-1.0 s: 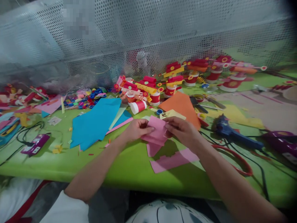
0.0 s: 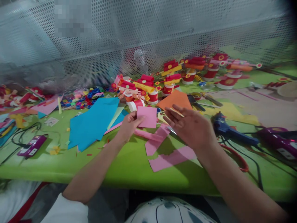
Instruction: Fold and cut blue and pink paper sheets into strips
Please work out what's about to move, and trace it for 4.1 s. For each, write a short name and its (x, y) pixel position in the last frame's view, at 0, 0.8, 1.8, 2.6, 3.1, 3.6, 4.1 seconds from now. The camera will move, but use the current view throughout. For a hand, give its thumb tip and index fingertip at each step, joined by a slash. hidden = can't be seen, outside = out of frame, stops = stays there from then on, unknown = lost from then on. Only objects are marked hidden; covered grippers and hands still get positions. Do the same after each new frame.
pink paper tube: (148, 135) (148, 135) (150, 137) (151, 131) (152, 130) (155, 130) (154, 131)
small pink paper square: (147, 117) (179, 156) (141, 120) (142, 123) hidden hidden hidden
left hand: (148, 116)/(147, 116) (172, 168)/(174, 169) (144, 118)/(132, 125) (143, 122)/(137, 127) (155, 139)/(156, 128) (157, 126)/(155, 131) (157, 138)/(156, 131)
right hand: (181, 108)/(173, 108) (204, 96)/(177, 105) (160, 137)/(157, 134) (162, 123)/(162, 133) (157, 136)/(154, 126) (165, 126)/(165, 128) (163, 127)/(161, 124)

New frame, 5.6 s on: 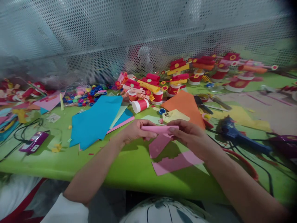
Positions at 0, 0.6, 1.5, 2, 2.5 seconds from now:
left hand: (159, 138)/(158, 129) (166, 133)/(166, 124) (163, 132)/(158, 120) (162, 130)/(156, 122) (162, 132)/(159, 119)
right hand: (169, 127)/(166, 126) (169, 127)/(165, 127) (167, 127)/(167, 121) (169, 127)/(168, 120) (169, 129)/(171, 123)

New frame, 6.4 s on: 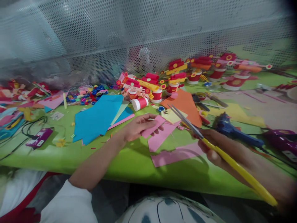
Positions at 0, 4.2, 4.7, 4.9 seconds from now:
pink paper tube: (152, 129) (132, 129) stops
small pink paper square: (158, 121) (145, 127) stops
yellow-handled scissors: (205, 141) (198, 143) stops
left hand: (159, 123)/(161, 120) (127, 127)/(126, 124) (127, 131)/(129, 126) (126, 131)/(129, 128)
right hand: (202, 151)/(195, 137) (209, 155)/(211, 148) (210, 157)/(210, 150) (209, 157)/(211, 151)

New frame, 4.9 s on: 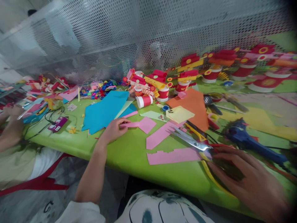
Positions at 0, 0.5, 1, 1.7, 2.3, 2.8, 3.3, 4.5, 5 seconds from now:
yellow-handled scissors: (202, 148) (203, 147) (195, 145) (181, 139) stops
orange paper sheet: (192, 105) (192, 105) (192, 105) (192, 105) (192, 105) (191, 104) hidden (151, 122) (148, 122)
left hand: (127, 127)/(131, 124) (127, 128)/(132, 124) (122, 116)/(124, 118) (117, 113)/(116, 129) (123, 116)/(117, 128) (125, 118)/(119, 129) (126, 119)/(126, 123) (128, 117)/(129, 110) (141, 121)/(144, 120)
right hand: (210, 164)/(213, 158) (210, 163)/(215, 158) (206, 159)/(209, 152) (187, 147)/(190, 146) (196, 118)/(203, 116) (197, 119)/(202, 113) unknown

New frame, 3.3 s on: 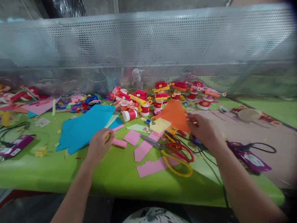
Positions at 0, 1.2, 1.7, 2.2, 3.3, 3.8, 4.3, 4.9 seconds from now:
orange paper sheet: hidden (139, 133) (136, 133) (143, 124) (159, 132) (160, 137) (156, 135) (147, 126)
left hand: (115, 132)/(113, 137) (117, 130)/(117, 123) (130, 133)/(132, 132) (138, 125)/(142, 123) (145, 132)/(146, 134) (149, 141)/(145, 143) (150, 145)/(146, 151) (147, 135)/(144, 141)

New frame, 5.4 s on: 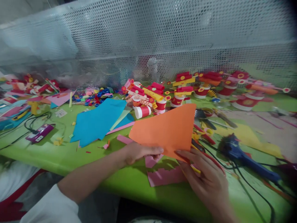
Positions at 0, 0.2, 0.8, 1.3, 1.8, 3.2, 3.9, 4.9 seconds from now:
orange paper sheet: (168, 131) (171, 129) (189, 128) (183, 120) (184, 123) (198, 128) stops
blue paper sheet: (103, 120) (103, 120) (104, 113) (105, 112) (105, 113) (156, 157) (149, 135) (162, 148)
left hand: (166, 148)/(160, 156) (168, 153)/(166, 147) (119, 123)/(114, 118) (117, 123)/(114, 117) (111, 128)/(111, 120) (139, 180)/(147, 170) (129, 157)/(132, 155) (138, 172)/(147, 166)
right hand: (182, 159)/(175, 152) (184, 158)/(179, 149) (184, 137)/(191, 123) (182, 130)/(187, 120) (183, 133)/(182, 128) (194, 178)/(182, 170) (206, 174)/(198, 168) (176, 187)/(168, 180)

